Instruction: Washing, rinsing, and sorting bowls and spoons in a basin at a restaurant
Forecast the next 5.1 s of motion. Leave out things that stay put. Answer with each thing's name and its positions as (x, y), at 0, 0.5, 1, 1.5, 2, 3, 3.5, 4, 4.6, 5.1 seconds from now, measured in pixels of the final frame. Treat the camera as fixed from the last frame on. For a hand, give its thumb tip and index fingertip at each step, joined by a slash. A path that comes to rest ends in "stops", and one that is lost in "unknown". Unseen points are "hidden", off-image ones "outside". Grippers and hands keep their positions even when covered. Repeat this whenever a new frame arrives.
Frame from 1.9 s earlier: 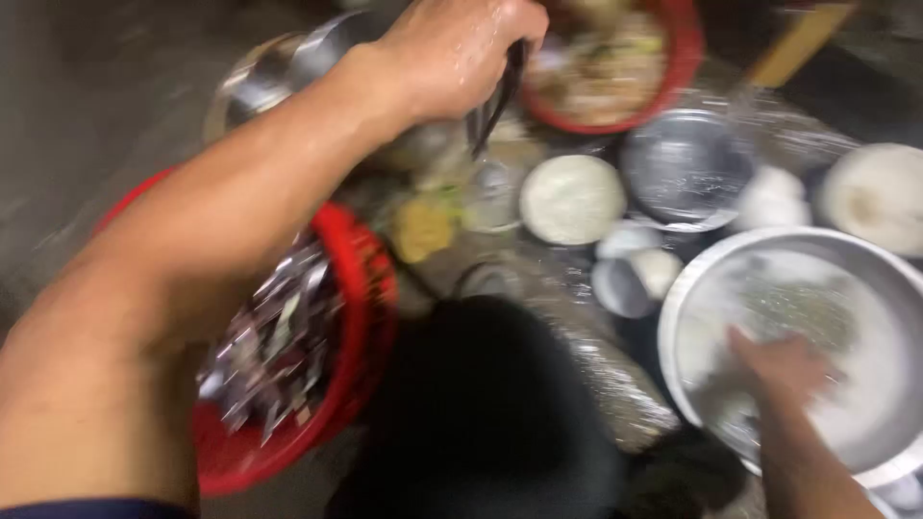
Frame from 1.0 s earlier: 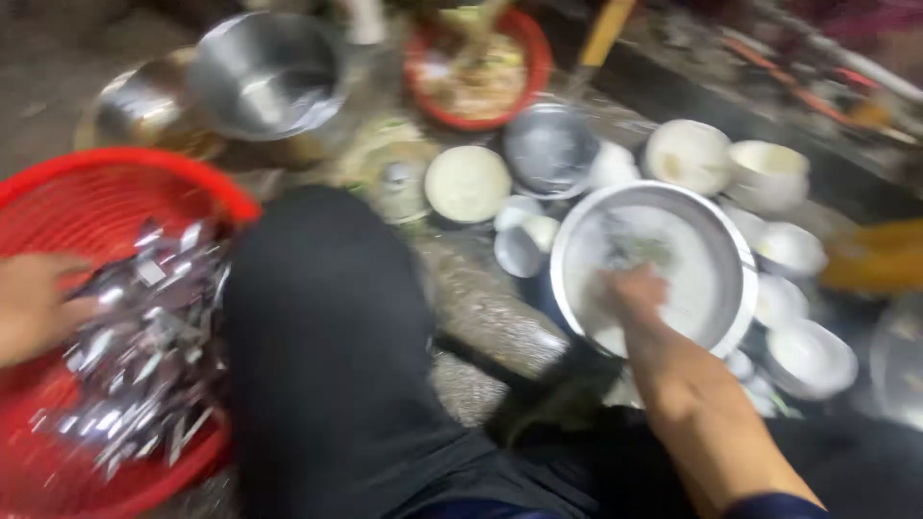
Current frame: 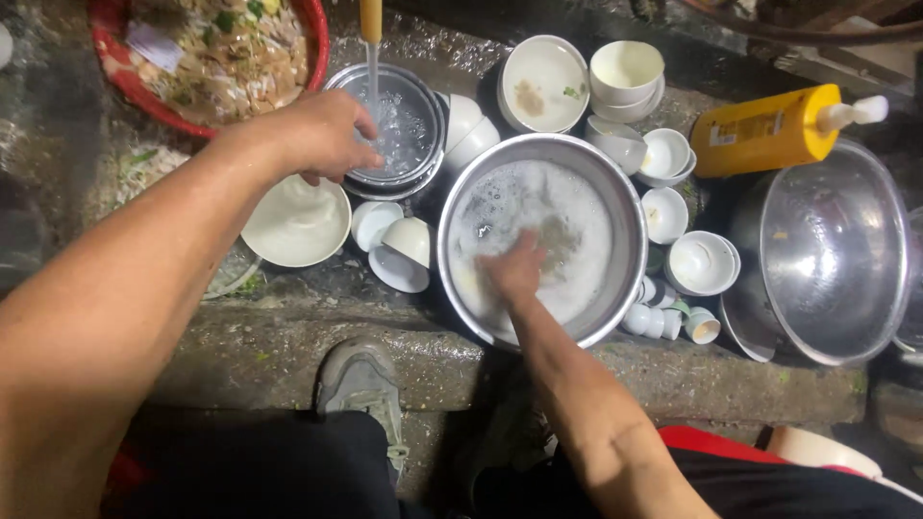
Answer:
bunch of metal spoons: (519, 235) (529, 234) (537, 256) (521, 241) (536, 232) (395, 118) (393, 102) (391, 82) (383, 68) (390, 83)
left hand: (381, 163)/(373, 138) (391, 146)/(386, 130) (396, 137)/(392, 130) (392, 129)/(391, 126) (397, 126)/(390, 119) (384, 75)/(374, 92) (383, 70)/(385, 79) (373, 59)/(381, 66) (362, 60)/(370, 69) (356, 81)/(368, 88)
right hand: (475, 254)/(527, 231) (514, 247)/(519, 234) (542, 264)/(531, 263) (497, 214)/(532, 207) (528, 230)/(532, 233) (387, 136)/(391, 121) (395, 101)/(419, 104) (396, 100)/(400, 134) (394, 125)/(400, 134) (410, 113)/(421, 120)

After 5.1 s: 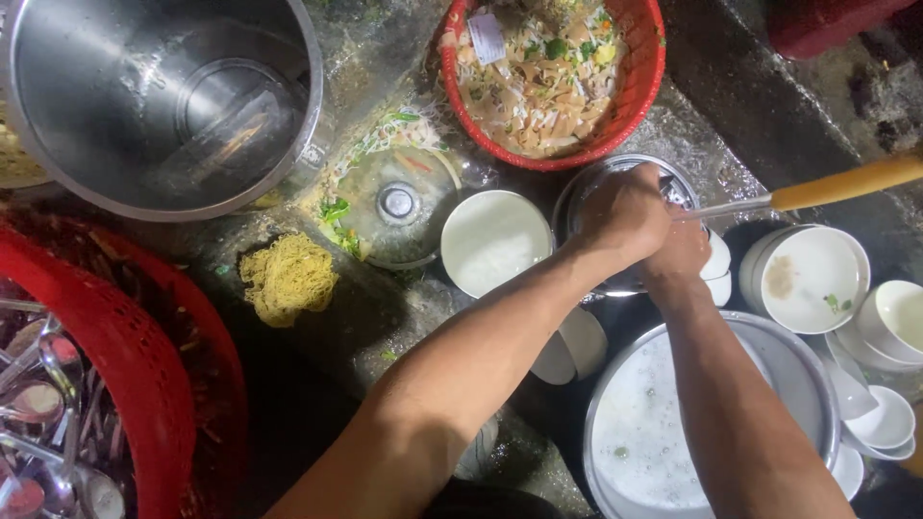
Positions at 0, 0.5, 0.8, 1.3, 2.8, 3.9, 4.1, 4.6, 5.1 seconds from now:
bunch of metal spoons: (669, 195) (675, 192) (686, 198) (692, 203) (732, 235) (649, 220) (340, 140) hidden hidden
bunch of metal spoons: hidden hidden hidden hidden hidden hidden hidden (633, 214) (696, 219)
left hand: (658, 188)/(654, 193) (673, 181)/(662, 160) (687, 194)/(685, 182) (688, 179)/(688, 190) (731, 229)/(753, 210) (667, 160)/(642, 192) (237, 197)/(246, 222) (240, 366)/(213, 386) (686, 225)/(661, 241)
right hand: (655, 223)/(656, 233) (683, 219)/(684, 235) (663, 224)/(649, 241) (662, 217)/(639, 239) (708, 235)/(679, 268) (605, 236)/(633, 229) (612, 252)/(617, 241) (645, 236)/(641, 233) (690, 215)/(683, 217)

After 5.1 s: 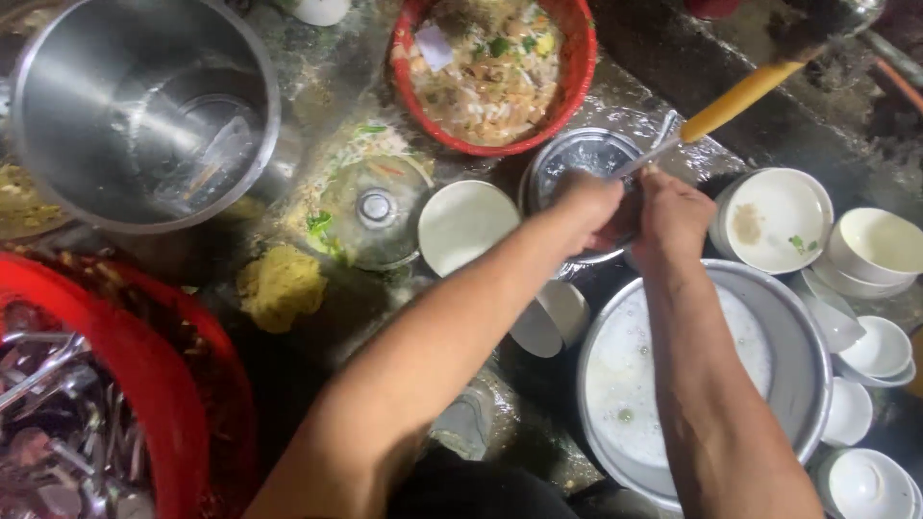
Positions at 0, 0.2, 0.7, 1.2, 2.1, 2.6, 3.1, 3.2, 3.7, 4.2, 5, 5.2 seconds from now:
bunch of metal spoons: (642, 176) (623, 179) (650, 173) (633, 173) (604, 185) (596, 182) (620, 174) (632, 173) (627, 175) (618, 173) (618, 178) (617, 171)
left hand: (627, 180)/(613, 202) (610, 179)/(609, 184) (639, 165)/(636, 151) (618, 145)/(633, 123) (596, 175)/(572, 166) (601, 164)/(600, 154) (623, 162)/(630, 157) (628, 163)/(627, 161) (614, 159)/(626, 151) (609, 156)/(622, 150) (601, 173)/(609, 169) (605, 186)/(605, 171)
right hand: (640, 176)/(634, 179) (610, 179)/(616, 176) (625, 186)/(611, 200) (592, 207)/(590, 208) (597, 215)/(590, 211) (600, 210)/(601, 192) (607, 206)/(599, 215) (610, 201)/(601, 220) (587, 195)/(578, 213) (602, 185)/(589, 199) (612, 194)/(593, 218) (602, 195)/(593, 217)

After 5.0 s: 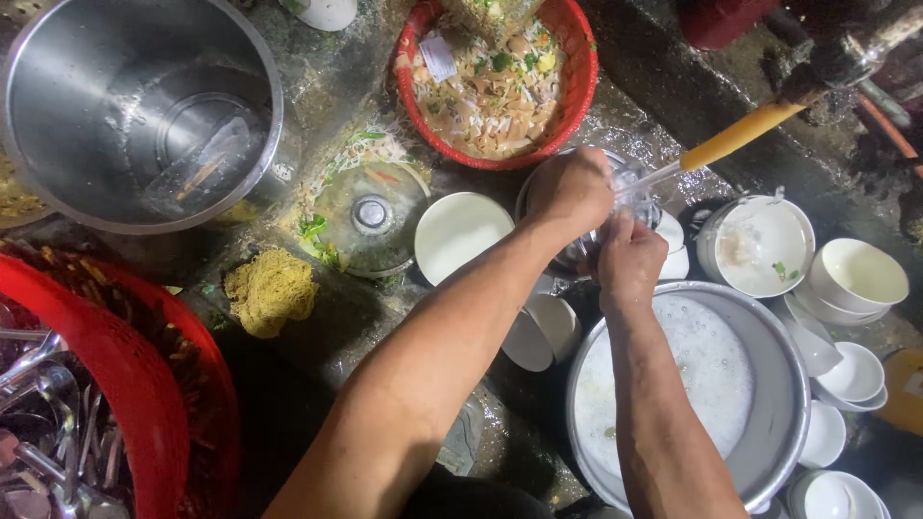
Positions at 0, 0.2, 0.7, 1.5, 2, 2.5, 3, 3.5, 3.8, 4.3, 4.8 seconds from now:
bunch of metal spoons: (620, 199) (620, 192) (600, 186) (619, 191) (620, 188) (618, 185) (623, 186) stops
left hand: (605, 194)/(612, 189) (608, 206)/(608, 191) (593, 173)/(599, 155) (593, 196)/(590, 192) (596, 190)/(587, 164) (582, 180)/(578, 167) (599, 184)/(590, 179) (601, 190)/(596, 187) (610, 190)/(598, 185) (603, 196)/(601, 189) (591, 172)/(591, 181)
right hand: (614, 214)/(593, 236) (604, 214)/(594, 235) (605, 212)/(595, 232) (608, 212)/(604, 234) (602, 210)/(597, 231) (608, 214)/(603, 238) (612, 220)/(608, 243) (628, 216)/(622, 239) (631, 221)/(627, 241) stops

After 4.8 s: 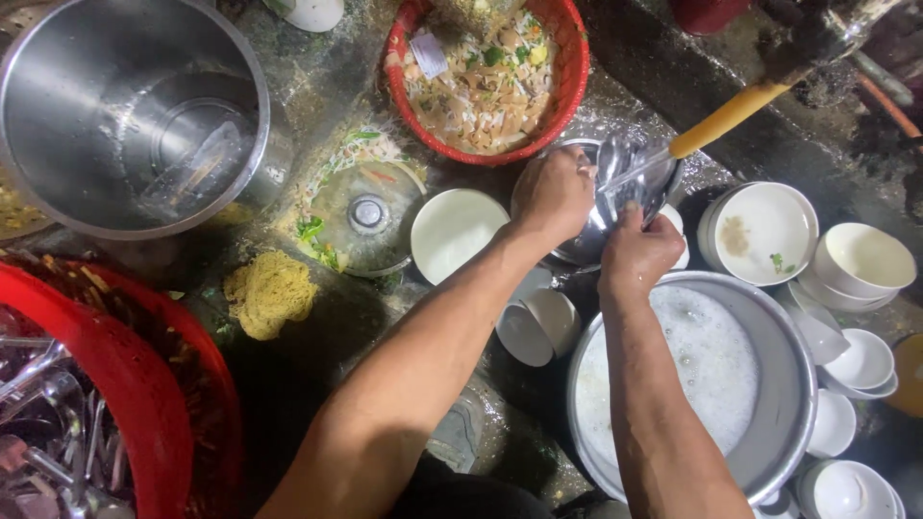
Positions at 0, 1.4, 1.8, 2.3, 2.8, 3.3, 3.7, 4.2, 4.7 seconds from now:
bunch of metal spoons: (627, 180) (661, 217) (637, 220) (307, 174) outside hidden hidden hidden hidden
small bunch of metal spoons: hidden hidden hidden hidden hidden (656, 332) (686, 359) (633, 250) hidden
left hand: (586, 164)/(587, 173) (656, 188)/(677, 191) (627, 193)/(658, 200) (252, 187)/(315, 174) outside outside (55, 255)/(104, 61) (595, 246)/(578, 241) (522, 75)/(516, 43)
right hand: (636, 214)/(630, 227) (719, 292)/(721, 291) (614, 345)/(667, 348) (568, 371)/(585, 357) (547, 345)/(562, 335) (656, 371)/(685, 351) (692, 395)/(704, 391) (629, 266)/(653, 230) (719, 290)/(748, 277)

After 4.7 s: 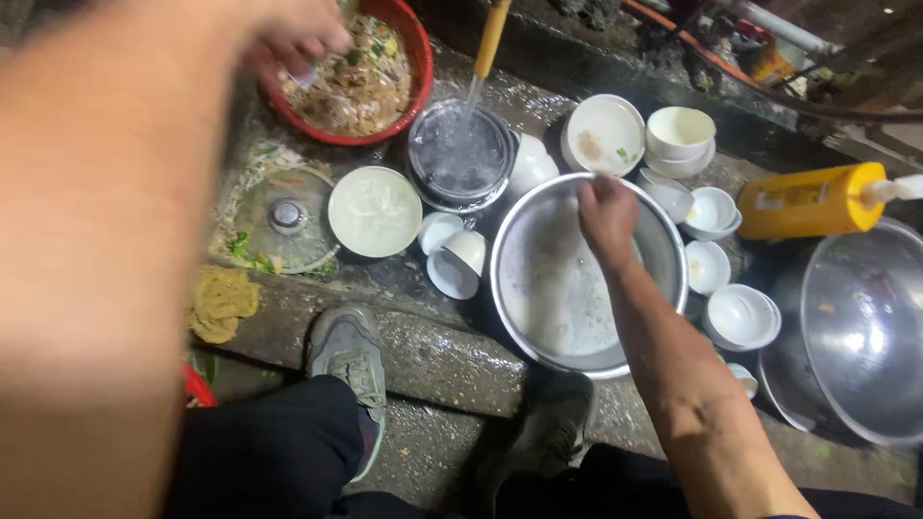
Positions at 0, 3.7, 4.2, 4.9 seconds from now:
right hand: (577, 187)/(594, 170) (515, 270)/(543, 261) (518, 256)/(537, 265) (519, 167)/(528, 179)

